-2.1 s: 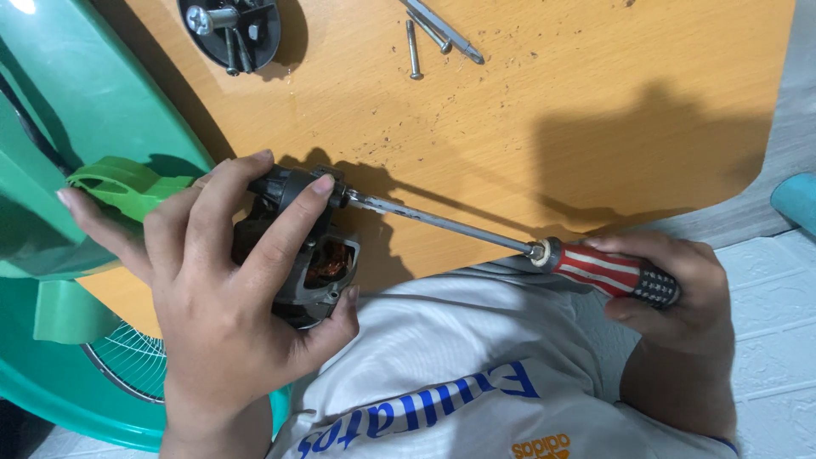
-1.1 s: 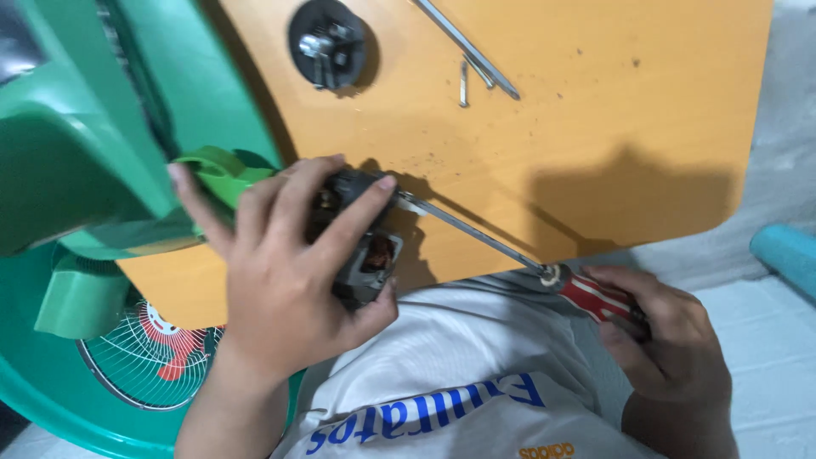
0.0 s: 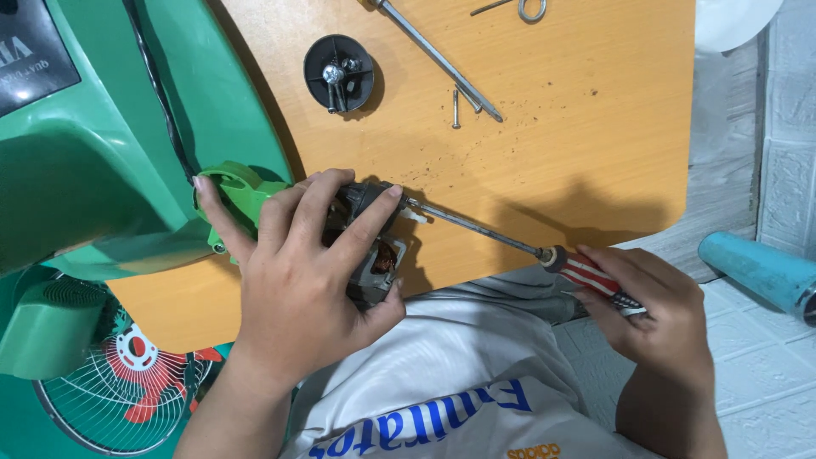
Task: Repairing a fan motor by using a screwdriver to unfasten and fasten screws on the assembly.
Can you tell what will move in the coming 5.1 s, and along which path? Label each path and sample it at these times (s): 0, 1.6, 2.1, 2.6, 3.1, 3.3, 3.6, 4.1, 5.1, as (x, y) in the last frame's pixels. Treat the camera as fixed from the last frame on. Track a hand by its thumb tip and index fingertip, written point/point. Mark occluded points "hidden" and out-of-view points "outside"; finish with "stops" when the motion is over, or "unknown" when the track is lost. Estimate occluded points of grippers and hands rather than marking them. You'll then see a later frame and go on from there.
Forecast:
screwdriver with stars-and-stripes handle: (552, 259) (556, 249) (561, 241) (561, 246) (561, 243) (559, 241) (557, 241) (555, 242) (566, 245)
metal fan motor with black gearbox: (367, 250) (368, 252) (348, 259) (348, 259) (348, 259) (348, 259) (348, 259) (360, 265) (369, 261)
small metal screw: (411, 201) (425, 196) (443, 190) (444, 195) (442, 191) (440, 189) stops
right hand: (577, 299)/(588, 247) (571, 273)/(583, 244) (572, 266)/(580, 232) (565, 265)/(578, 238) (566, 264)/(576, 236) (563, 263)/(575, 234) (564, 263)/(580, 228) (564, 253)/(601, 239) (601, 290)/(601, 242)

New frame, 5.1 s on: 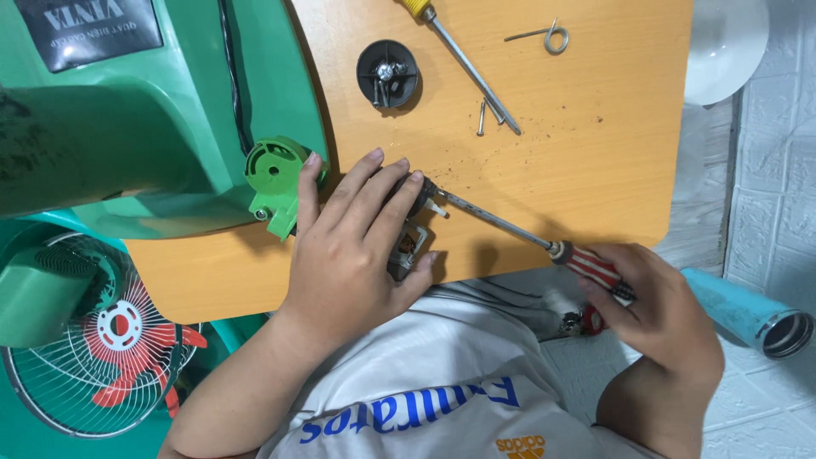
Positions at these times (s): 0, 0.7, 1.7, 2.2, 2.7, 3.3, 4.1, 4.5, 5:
screwdriver with stars-and-stripes handle: (558, 251) (586, 172) (600, 138) (594, 136) (597, 138) (599, 128) (603, 119) (596, 133) (602, 136)
metal fan motor with black gearbox: (393, 237) (405, 212) (414, 204) (410, 201) stops
small metal screw: (442, 193) (436, 148) (434, 135) (425, 131) (430, 126) (432, 122) (437, 121) stops
left hand: (429, 254)/(418, 176) (441, 218)/(418, 136) (448, 250)/(421, 105) (443, 261)/(411, 122) (444, 253)/(414, 125) (443, 253)/(418, 115) (444, 252)/(425, 110) stops
right hand: (587, 293)/(589, 249) (607, 206)/(649, 135) (713, 147)/(736, 126) (734, 149)/(739, 127) (741, 140)/(746, 125) (758, 131)/(729, 107) (715, 136)/(749, 103) (690, 141)/(744, 101) (702, 134)/(744, 109)

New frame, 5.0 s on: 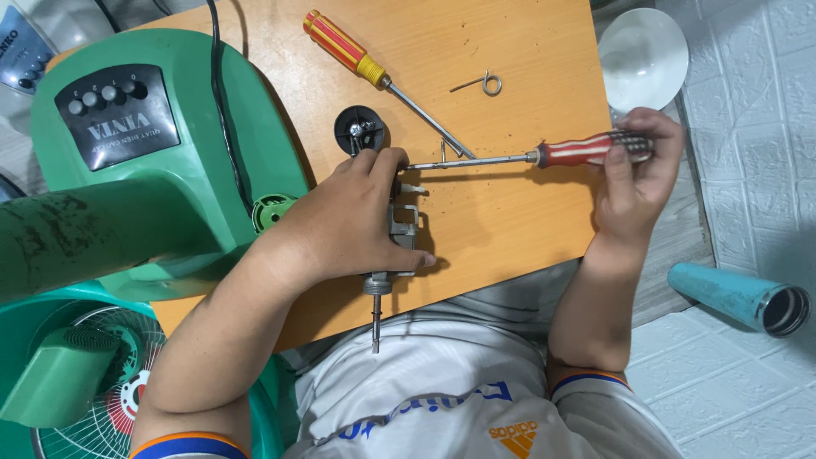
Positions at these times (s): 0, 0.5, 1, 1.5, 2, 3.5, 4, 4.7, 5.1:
screwdriver with stars-and-stripes handle: (539, 157) (539, 155) (543, 159) (545, 158) (543, 157) (497, 184) (561, 181) stops
left hand: (426, 267)/(395, 158) (425, 267)/(392, 158) (427, 269)/(395, 159) (427, 269)/(399, 163) (430, 272)/(397, 163) (424, 268)/(398, 164) (422, 265)/(395, 138) (421, 262)/(395, 131) (421, 263)/(397, 127)
right hand: (612, 143)/(636, 121) (616, 142)/(641, 114) (622, 153)/(651, 128) (622, 163)/(659, 133) (607, 166)/(650, 137) (478, 183)/(486, 178) (412, 176)/(407, 169) (414, 183)/(411, 163) (414, 179)/(413, 174)

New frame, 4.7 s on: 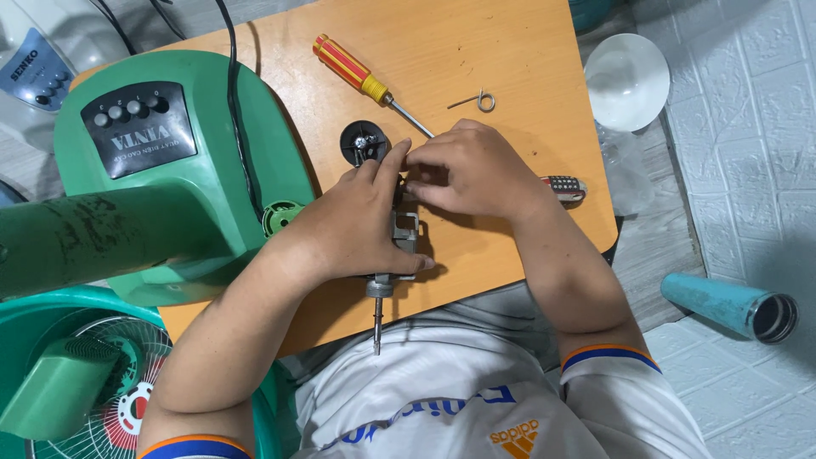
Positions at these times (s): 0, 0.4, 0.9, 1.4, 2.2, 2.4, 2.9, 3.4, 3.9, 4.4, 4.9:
left hand: (423, 263)/(399, 143) (423, 264)/(401, 139) (423, 263)/(402, 140) (422, 263)/(403, 138) (424, 265)/(400, 137) (423, 265)/(393, 145) (425, 264)/(387, 179) stops

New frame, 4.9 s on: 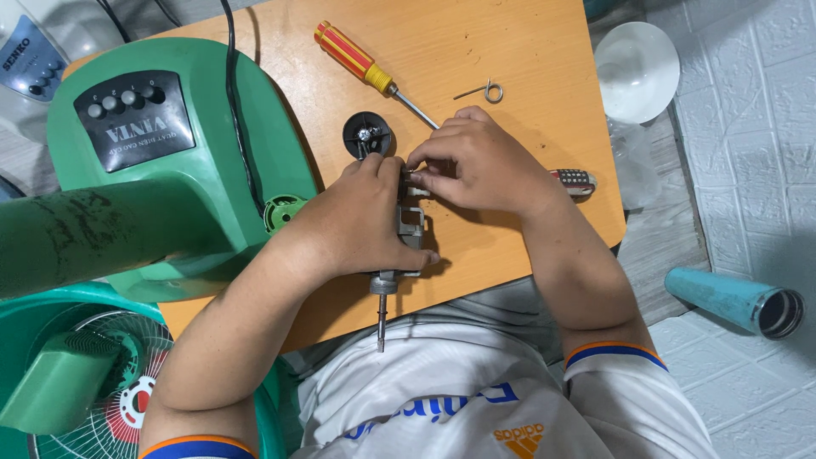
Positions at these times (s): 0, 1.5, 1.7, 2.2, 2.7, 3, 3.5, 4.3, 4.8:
screwdriver with stars-and-stripes handle: (558, 181) (558, 181) (558, 181) (558, 181) (558, 181) (558, 181) (558, 181) (558, 181) (499, 185)
right hand: (422, 179)/(417, 172) (419, 178)/(418, 165) (418, 176)/(417, 167) (419, 181)/(419, 173) (415, 177)/(417, 171) (413, 171)/(415, 166) (422, 180)/(420, 165) (418, 169)/(422, 162) (526, 207)/(529, 175)

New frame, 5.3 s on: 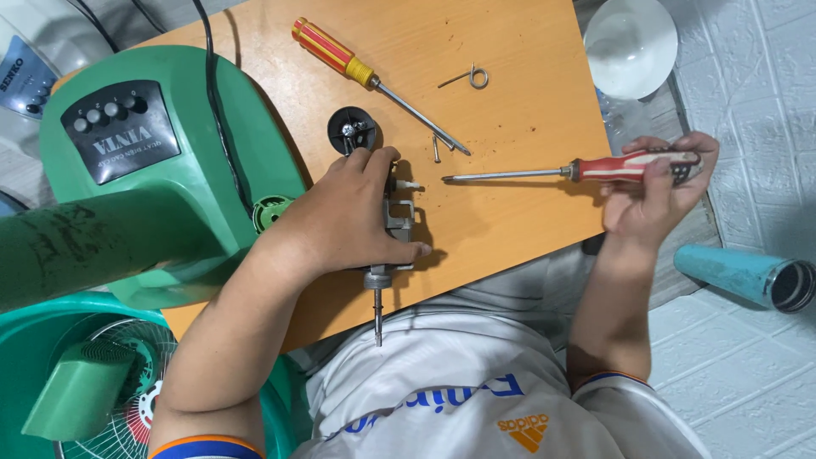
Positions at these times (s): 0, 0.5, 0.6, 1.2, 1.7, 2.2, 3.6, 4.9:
screwdriver with stars-and-stripes handle: (573, 171) (541, 156) (542, 155) (533, 152) (534, 152) (534, 152) (535, 154) (535, 166)
right hand: (658, 161)/(686, 145) (633, 134)/(648, 123) (632, 132)/(645, 122) (624, 128)/(638, 118) (626, 127)/(640, 116) (626, 128)/(640, 117) (631, 130)/(643, 121) (610, 191)/(646, 167)

